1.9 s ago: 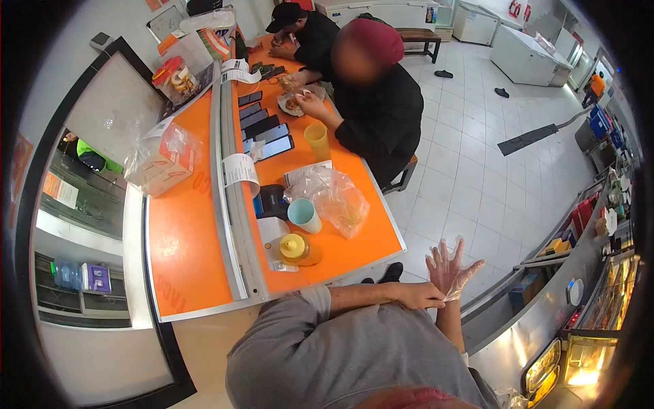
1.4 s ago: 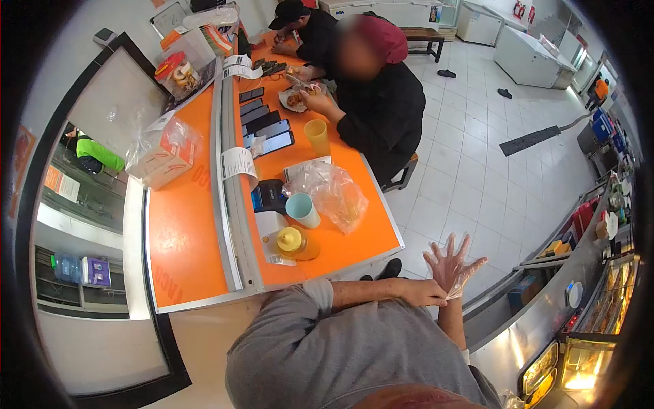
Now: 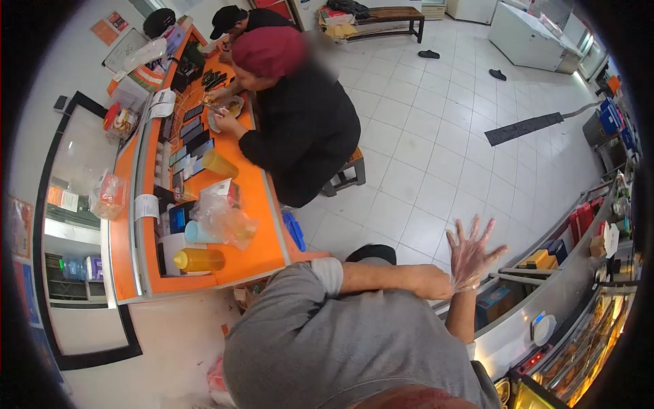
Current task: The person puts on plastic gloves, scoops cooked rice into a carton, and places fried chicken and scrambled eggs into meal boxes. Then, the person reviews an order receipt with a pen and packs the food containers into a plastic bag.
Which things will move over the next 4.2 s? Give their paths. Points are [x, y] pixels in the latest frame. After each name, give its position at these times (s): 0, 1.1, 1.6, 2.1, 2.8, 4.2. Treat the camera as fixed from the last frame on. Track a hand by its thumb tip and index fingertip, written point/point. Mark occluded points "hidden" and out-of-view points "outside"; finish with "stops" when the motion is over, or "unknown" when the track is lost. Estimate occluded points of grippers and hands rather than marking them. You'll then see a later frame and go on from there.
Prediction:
red and white meal box: hidden [607, 236] [607, 236] [602, 238] [584, 262] [590, 267]
brown paper carton: hidden [597, 245] [597, 245] [592, 262] [575, 283] [575, 283]
left hand: [449, 297]/[438, 293] [598, 241]/[594, 241] [607, 236]/[604, 236] [606, 235]/[609, 229] [592, 261]/[592, 260] [597, 261]/[598, 256]
right hand: [510, 247]/[492, 217] [583, 305]/[579, 302] [608, 249]/[601, 258] [596, 264]/[593, 266] [584, 284]/[578, 287] [559, 386]/[558, 387]

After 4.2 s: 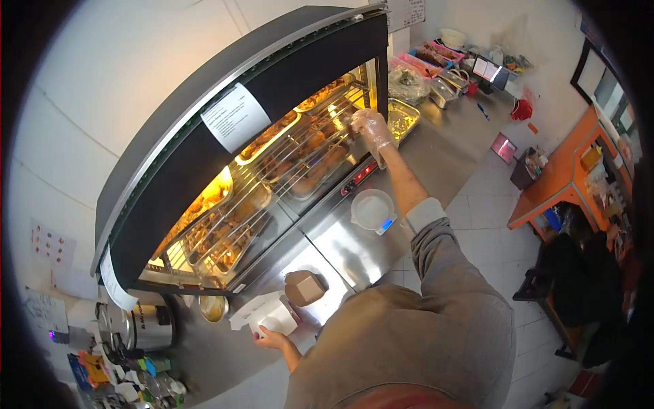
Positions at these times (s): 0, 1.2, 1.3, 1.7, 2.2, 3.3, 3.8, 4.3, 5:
red and white meal box: [270, 315] [269, 320] [268, 319] [265, 321] [247, 325] [492, 168] [483, 114] [493, 115] [580, 169]
large fried chicken piece: hidden [341, 122] [340, 122] [346, 147] [263, 353] [530, 173] [467, 128] [472, 124] hidden
sliding glass warmer door: [312, 148] [275, 184] [275, 184] [275, 184] [275, 184] hidden hidden hidden hidden
left hand: [259, 326]/[256, 333] [253, 334]/[251, 340] [252, 329]/[252, 333] [250, 333]/[254, 334] [235, 339]/[240, 337] [449, 175]/[447, 181] [458, 122]/[456, 128] [466, 136]/[462, 138] [567, 288]/[567, 285]
right hand: [360, 114]/[355, 116] [347, 130]/[348, 111] [346, 131]/[349, 109] [344, 161]/[345, 136] [279, 360]/[254, 346] [533, 199]/[529, 190] [545, 176]/[544, 169] [558, 206]/[560, 198] [577, 324]/[570, 333]

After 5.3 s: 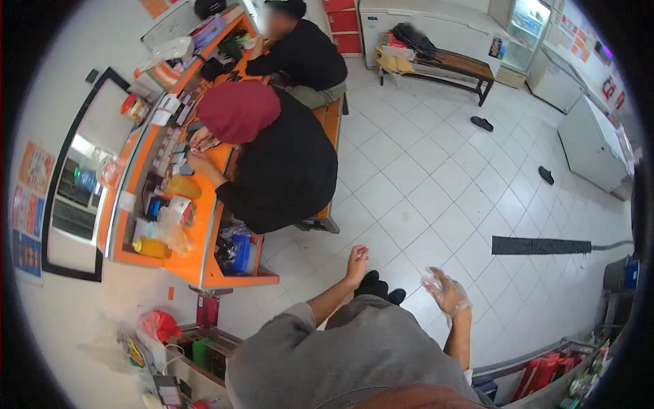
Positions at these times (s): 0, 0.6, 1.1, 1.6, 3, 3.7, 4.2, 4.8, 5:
brown paper carton: outside outside outside outside [597, 349] hidden hidden hidden hidden
left hand: [368, 250]/[366, 248] [503, 329]/[501, 327] [494, 357]/[489, 352] [536, 355]/[529, 353] [601, 341]/[595, 345] unknown
right hand: [426, 283]/[434, 271] [482, 391]/[487, 386] outside outside [596, 351]/[598, 345] unknown

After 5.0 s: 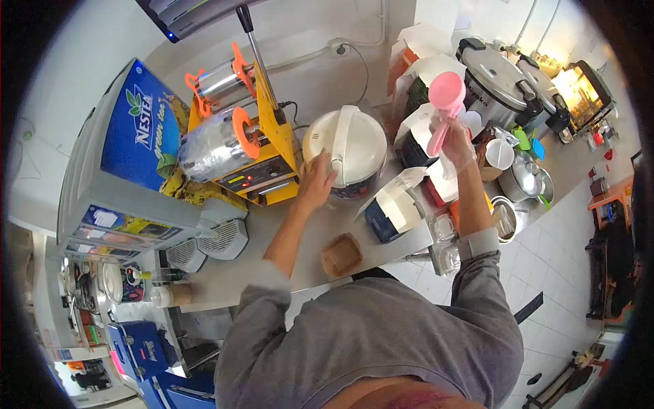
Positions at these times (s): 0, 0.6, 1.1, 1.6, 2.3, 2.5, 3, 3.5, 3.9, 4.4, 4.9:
brown paper carton: [341, 256] [341, 256] [341, 256] [341, 256] [341, 256] [341, 256] [341, 256] [341, 256] [341, 256] [356, 247] [360, 242]
pink rice scoop: [446, 97] [362, 118] [342, 129] [338, 160] [331, 123] [330, 138] [335, 154] [353, 139] [357, 235] [364, 239] [421, 99]
white rice cooker lid: [345, 144] [351, 77] stops
portion of white rice: hidden hidden hidden hidden hidden hidden [333, 155] [347, 139] [352, 235] [356, 240] [360, 244]
left hand: [335, 176]/[325, 154] [337, 33]/[328, 26] [302, 181]/[310, 176] [301, 178]/[311, 171] [298, 181]/[308, 173] [298, 178]/[308, 171] [300, 181]/[307, 173] [336, 272]/[314, 245] [341, 270]/[327, 237] [351, 263]/[348, 225] [348, 250]/[363, 225]
right hand: [447, 117]/[440, 110] [384, 120]/[386, 117] [342, 138]/[343, 132] [356, 164]/[360, 163] [344, 133]/[344, 125] [346, 133]/[348, 129] [347, 156]/[352, 158] [366, 157]/[371, 158] [365, 247]/[372, 255] [380, 252]/[385, 246] [414, 121]/[405, 121]

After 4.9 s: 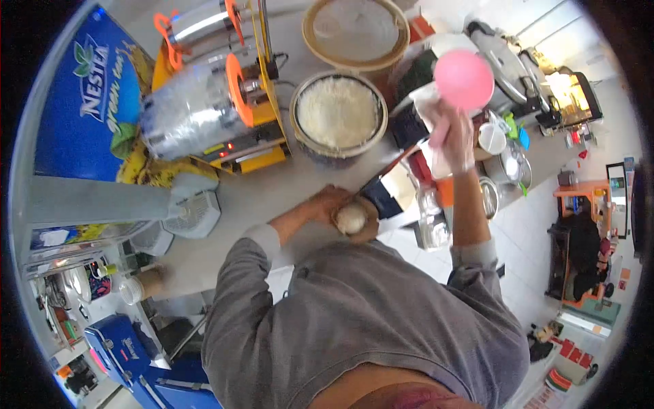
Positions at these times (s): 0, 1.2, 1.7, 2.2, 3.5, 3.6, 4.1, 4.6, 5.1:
brown paper carton: [355, 219] [314, 264] [513, 279] [564, 227] [592, 148] [592, 147] [590, 152] stops
pink rice scoop: [461, 84] [317, 106] [317, 106] hidden hidden hidden hidden hidden hidden
portion of white rice: [352, 219] [312, 265] [512, 280] [562, 228] [592, 149] [592, 147] [590, 151] stops
left hand: [337, 225]/[354, 199] [313, 274]/[306, 247] [494, 289]/[498, 277] [553, 239]/[555, 225] [587, 155]/[585, 148] [587, 153]/[586, 147] [587, 156]/[584, 152] stops
right hand: [449, 105]/[435, 101] [413, 185]/[418, 162] [518, 318]/[517, 311] [495, 314]/[493, 315] [594, 150]/[594, 148] [595, 136]/[595, 134] [585, 105]/[583, 102] [594, 114]/[593, 113] [566, 138]/[564, 136]

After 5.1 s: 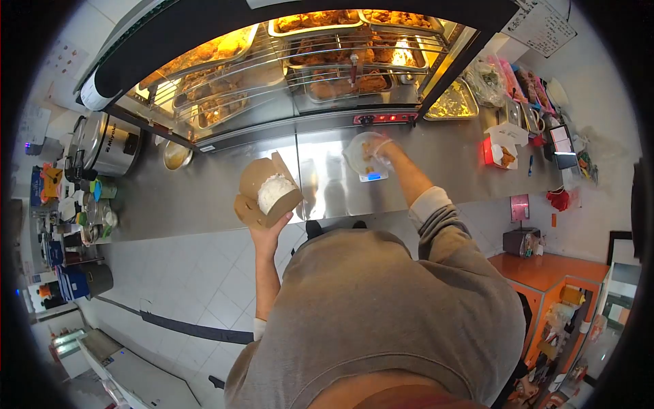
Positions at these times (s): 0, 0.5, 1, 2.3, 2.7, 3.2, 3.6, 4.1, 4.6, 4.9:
brown paper carton: [268, 192] [248, 186] [298, 172] [295, 176] [393, 206] [451, 159] stops
portion of white rice: [274, 191] [255, 185] [297, 176] [301, 175] [387, 207] [447, 159] stops
handful of fried chicken bites: [368, 155] [361, 156] [369, 154] [288, 185] [382, 212] [447, 164] stops
long white order receipt: [94, 92] [94, 92] [94, 92] [94, 92] [94, 92] [94, 92] [94, 92] [130, 110] [441, 178] [499, 195]
sliding glass warmer door: [298, 66] [298, 66] [298, 66] [298, 66] [298, 66] [298, 66] [287, 69] [354, 65] [391, 70] [391, 70]
left hand: [289, 213]/[268, 197] [266, 205]/[239, 187] [306, 192]/[271, 167] [307, 198]/[277, 172] [384, 228]/[375, 190] [437, 169]/[423, 142] [89, 103]/[72, 118] [132, 117]/[99, 117] [431, 191]/[432, 167] [493, 204]/[495, 185]
right hand: [370, 149]/[369, 143] [406, 72]/[409, 71] [389, 158]/[388, 163] [387, 157]/[384, 163] [444, 190]/[440, 189] [465, 230]/[464, 235] [348, 74]/[358, 74] [415, 68]/[422, 76] [496, 168]/[491, 169] [500, 298]/[497, 299]

